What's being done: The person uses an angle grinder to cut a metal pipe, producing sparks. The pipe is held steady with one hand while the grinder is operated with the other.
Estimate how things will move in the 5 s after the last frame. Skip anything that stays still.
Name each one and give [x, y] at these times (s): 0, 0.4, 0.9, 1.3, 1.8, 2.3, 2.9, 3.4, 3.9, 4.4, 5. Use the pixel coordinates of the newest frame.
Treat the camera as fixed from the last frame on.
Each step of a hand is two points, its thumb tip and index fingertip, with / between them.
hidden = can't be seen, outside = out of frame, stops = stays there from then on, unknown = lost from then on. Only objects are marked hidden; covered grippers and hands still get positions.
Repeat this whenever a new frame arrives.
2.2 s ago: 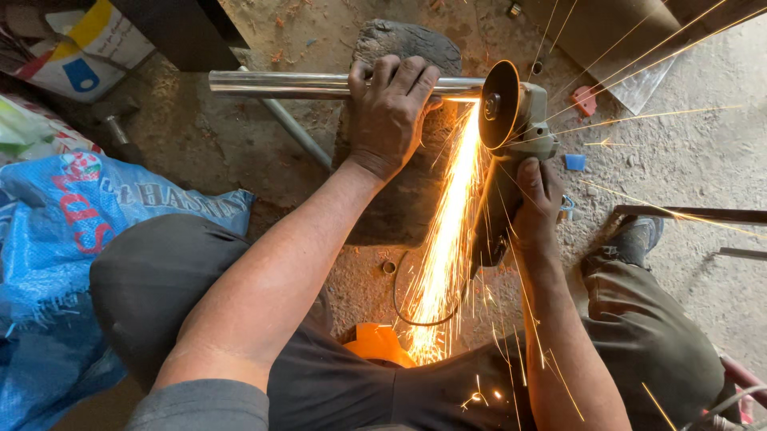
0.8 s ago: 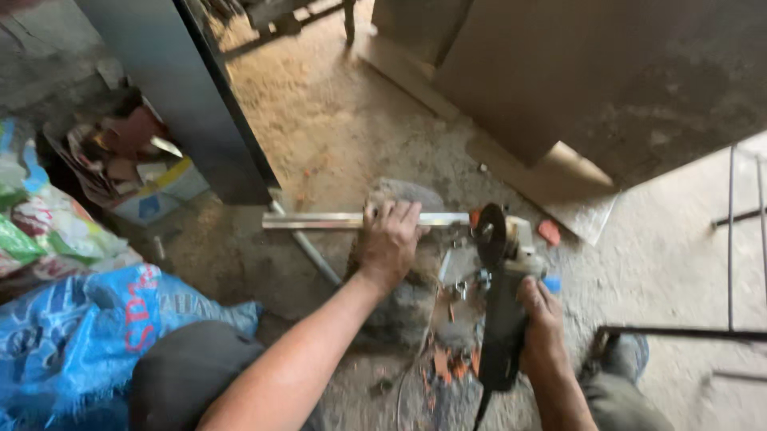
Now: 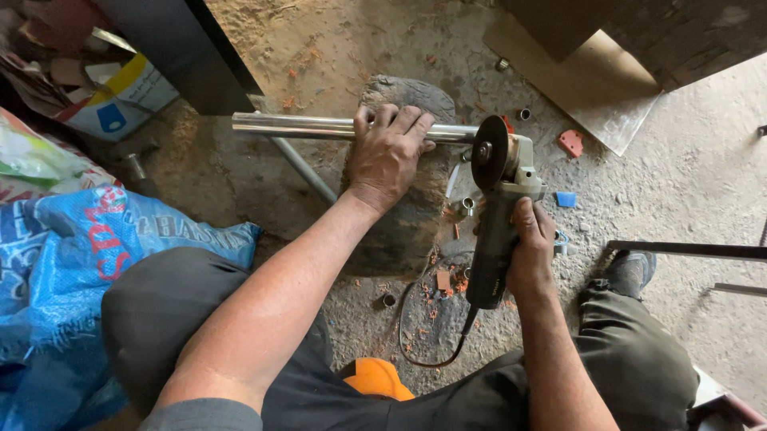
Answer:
right hand: [527, 200]/[499, 203] [521, 201]/[498, 202] [520, 201]/[505, 199] [514, 195]/[499, 195] [520, 190]/[501, 187] [531, 196]/[506, 199] [523, 198]/[501, 202] [520, 199]/[506, 212] [518, 198]/[500, 203] [538, 189]/[517, 199] [540, 200]/[515, 204]

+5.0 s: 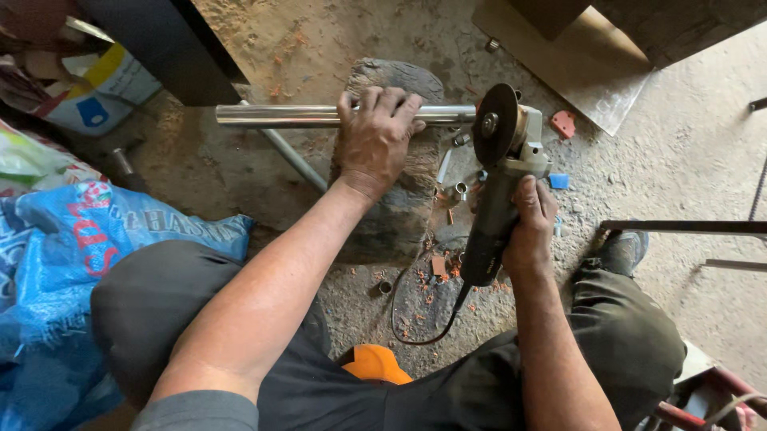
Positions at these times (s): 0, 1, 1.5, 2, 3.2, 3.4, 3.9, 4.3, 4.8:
right hand: [531, 183]/[507, 188] [513, 182]/[496, 190] [513, 180]/[492, 185] stops

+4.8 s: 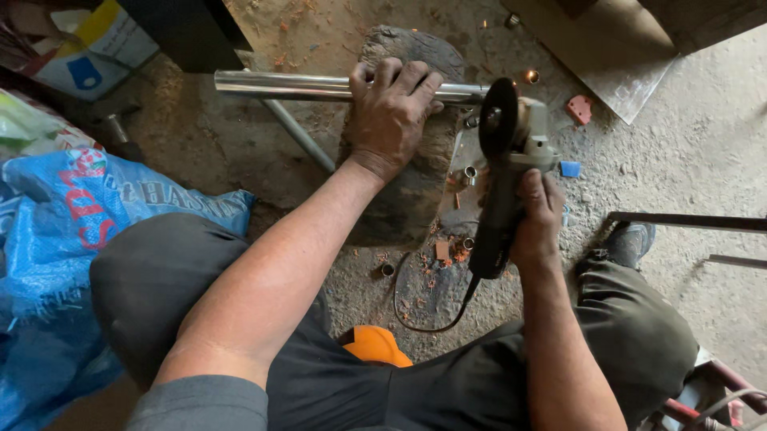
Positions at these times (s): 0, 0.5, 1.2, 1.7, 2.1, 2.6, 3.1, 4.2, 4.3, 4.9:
right hand: [536, 170]/[510, 171] [538, 164]/[509, 166] [538, 165]/[518, 176] [535, 161]/[517, 170] [532, 167]/[515, 170] [522, 161]/[502, 164] [573, 163]/[532, 158] [568, 157]/[527, 152] [563, 158]/[523, 156] [572, 156]/[534, 149]

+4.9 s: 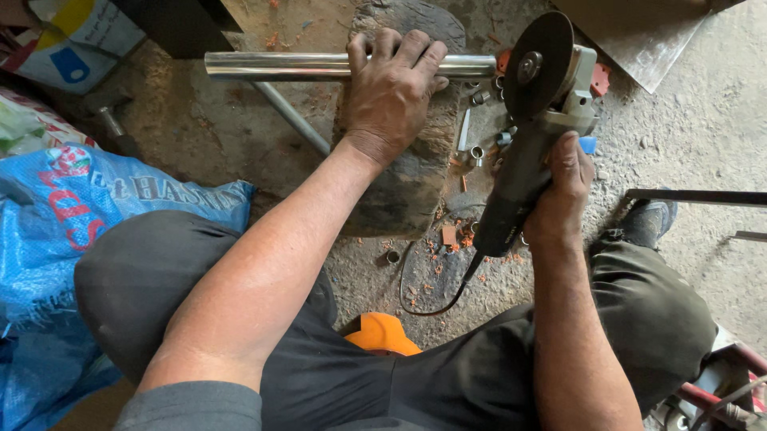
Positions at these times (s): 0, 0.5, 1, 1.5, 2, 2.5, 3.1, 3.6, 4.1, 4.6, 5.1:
left hand: [447, 74]/[439, 41] [448, 75]/[442, 40] [451, 75]/[447, 40] [454, 75]/[449, 40] [454, 75]/[446, 40] [456, 77]/[447, 39] [441, 69]/[444, 39] [431, 65]/[443, 37] stops
right hand: [577, 137]/[536, 130] [612, 141]/[559, 129] [564, 138]/[527, 135] [552, 133]/[524, 145] [614, 142]/[562, 128] [563, 136]/[523, 137] [552, 136]/[529, 151] [542, 143]/[524, 148] [536, 140]/[522, 140] [540, 134]/[529, 144] [541, 137]/[524, 132]

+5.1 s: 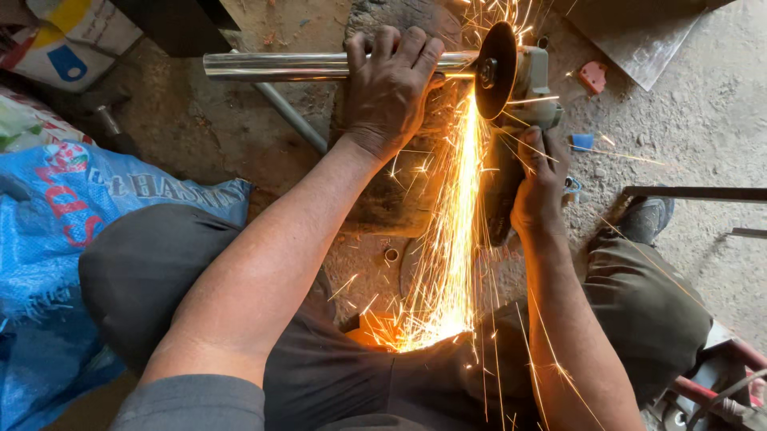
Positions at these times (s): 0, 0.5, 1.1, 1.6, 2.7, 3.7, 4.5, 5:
left hand: [420, 62]/[433, 39] [439, 74]/[435, 43] [437, 74]/[439, 40] [436, 72]/[437, 38] [419, 65]/[435, 40] [433, 68]/[428, 39] stops
right hand: [534, 132]/[517, 128] [582, 125]/[550, 137] [553, 130]/[515, 131] [538, 132]/[516, 145] [531, 129]/[517, 142] [574, 134]/[545, 157] [543, 136]/[507, 140] [539, 137]/[519, 153]

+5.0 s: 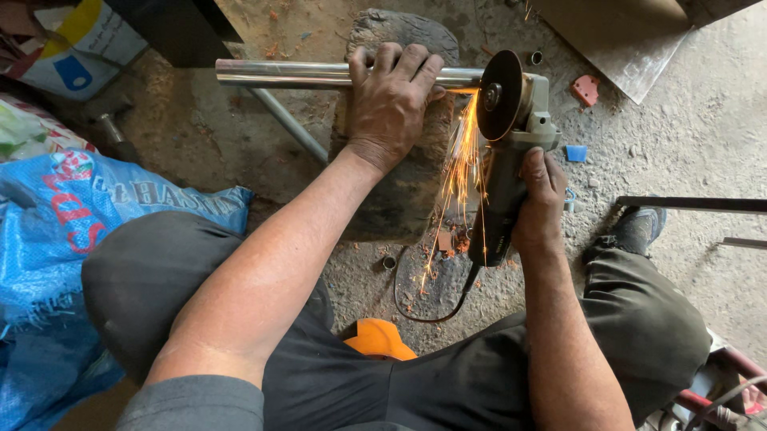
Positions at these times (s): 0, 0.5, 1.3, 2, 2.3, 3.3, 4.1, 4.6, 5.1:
left hand: [441, 85]/[436, 55] [427, 80]/[436, 54] [425, 103]/[434, 74] [432, 117]/[430, 91] [434, 114]/[435, 90] [441, 99]/[439, 69] [427, 93]/[439, 70] [428, 93]/[439, 73] [442, 99]/[441, 68]
right hand: [539, 152]/[519, 167] [530, 147]/[513, 150] [552, 152]/[533, 152] [537, 172]/[508, 175] [539, 171]/[508, 172] [536, 162]/[506, 167] [535, 157]/[521, 159] [533, 155]/[514, 155] [590, 158]/[554, 157]

